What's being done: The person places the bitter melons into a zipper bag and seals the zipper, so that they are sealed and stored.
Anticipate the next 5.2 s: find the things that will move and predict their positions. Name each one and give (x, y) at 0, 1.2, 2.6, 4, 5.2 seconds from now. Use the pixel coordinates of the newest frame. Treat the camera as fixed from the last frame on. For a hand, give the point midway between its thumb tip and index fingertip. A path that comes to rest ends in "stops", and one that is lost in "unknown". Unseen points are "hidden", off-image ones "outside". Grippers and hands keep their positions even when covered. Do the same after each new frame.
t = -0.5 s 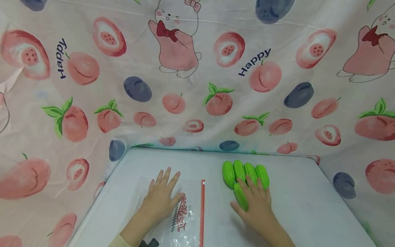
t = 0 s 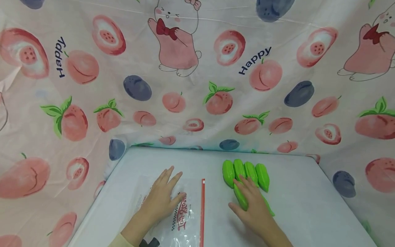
left hand: (185, 182) (192, 192) (199, 211) stops
right hand: (231, 190) (218, 203) (208, 219) (207, 222) (203, 221)

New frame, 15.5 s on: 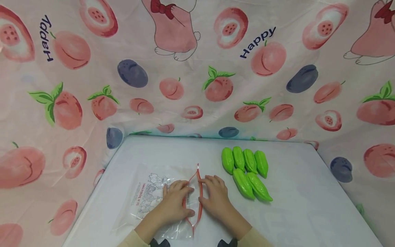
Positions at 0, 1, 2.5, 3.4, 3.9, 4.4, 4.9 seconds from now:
left hand: (196, 200) (189, 197) (192, 196) (194, 200) (191, 199) (190, 195) (189, 192)

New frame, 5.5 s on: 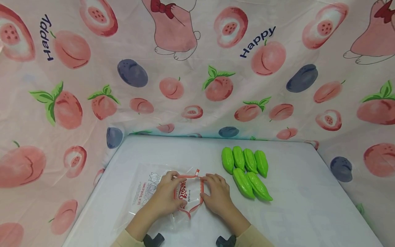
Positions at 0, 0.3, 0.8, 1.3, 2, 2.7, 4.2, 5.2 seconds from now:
right hand: (201, 185) (201, 185) (202, 185) (202, 185) (202, 185) (202, 182) (204, 179) (215, 174)

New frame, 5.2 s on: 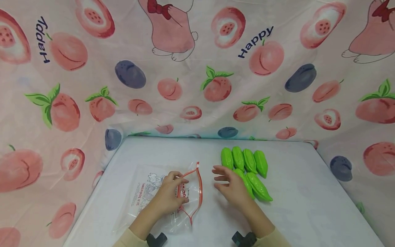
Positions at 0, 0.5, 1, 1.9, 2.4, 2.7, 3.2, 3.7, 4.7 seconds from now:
right hand: (214, 175) (224, 174) (236, 173) (257, 174) (262, 176) (263, 178) (260, 181) (259, 182) (261, 184)

